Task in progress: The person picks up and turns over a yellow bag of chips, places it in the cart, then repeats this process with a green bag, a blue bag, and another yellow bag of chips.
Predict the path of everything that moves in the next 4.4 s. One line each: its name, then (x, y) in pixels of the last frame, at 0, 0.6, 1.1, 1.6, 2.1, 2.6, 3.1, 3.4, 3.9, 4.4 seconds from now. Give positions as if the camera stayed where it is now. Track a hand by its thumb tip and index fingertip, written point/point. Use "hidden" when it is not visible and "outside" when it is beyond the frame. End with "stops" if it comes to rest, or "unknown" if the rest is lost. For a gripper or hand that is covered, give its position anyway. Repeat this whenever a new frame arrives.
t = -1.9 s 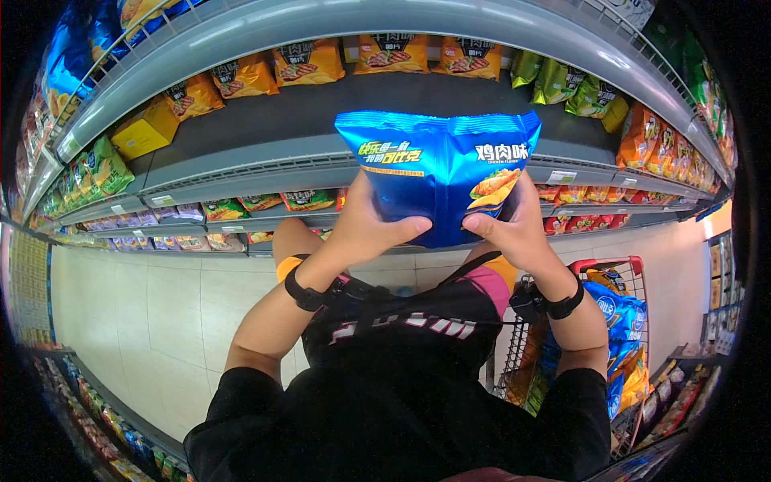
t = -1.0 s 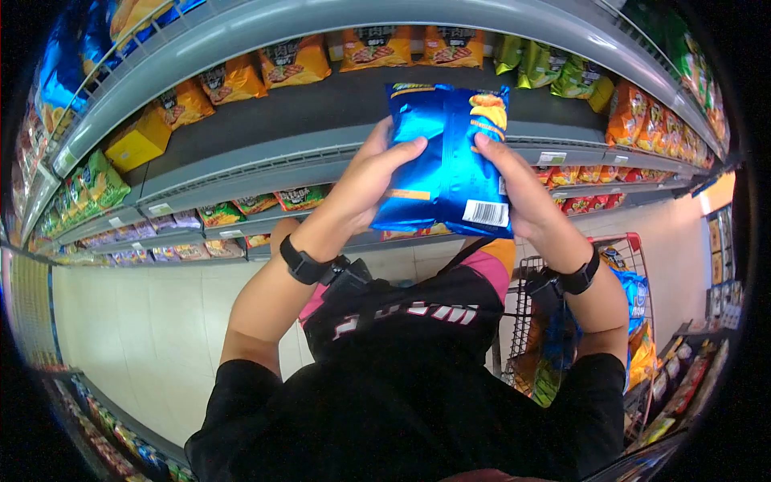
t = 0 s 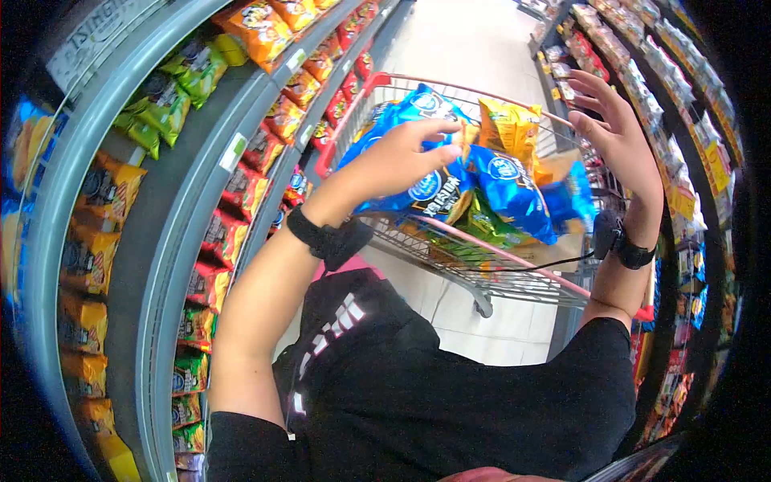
blue chicken-flavor chip bag: hidden hidden hidden hidden hidden hidden (146, 384) (171, 363) (146, 352) (177, 336)
right hand: (569, 115)/(571, 75) (99, 369)/(54, 333) unknown

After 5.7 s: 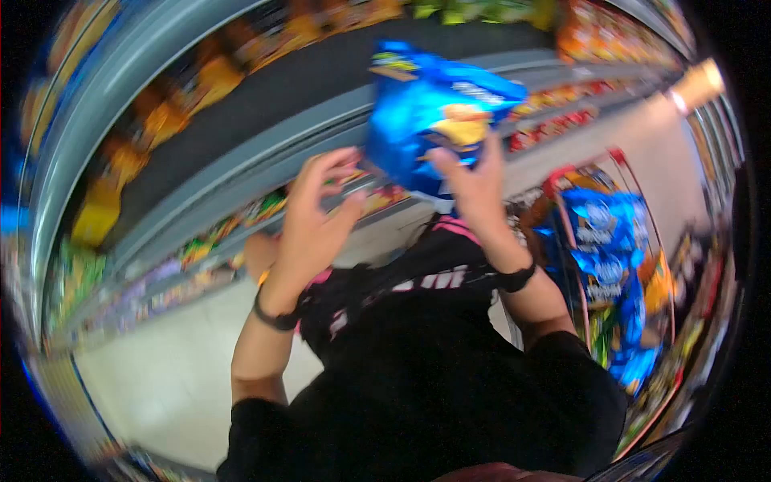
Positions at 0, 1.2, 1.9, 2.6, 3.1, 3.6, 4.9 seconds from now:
blue chicken-flavor chip bag: (436, 123) (660, 281) stops
blue chicken-flavor chip bag: hidden hidden hidden hidden (296, 152) (403, 191) (653, 256)
left hand: (368, 199)/(349, 148) (439, 97)/(454, 76) unknown
right hand: (434, 150)/(458, 114) (529, 170)/(551, 110) (30, 268)/(13, 203) (69, 244)/(36, 192) (293, 262)/(281, 163) (425, 221)/(420, 182) (658, 295)/(655, 273)

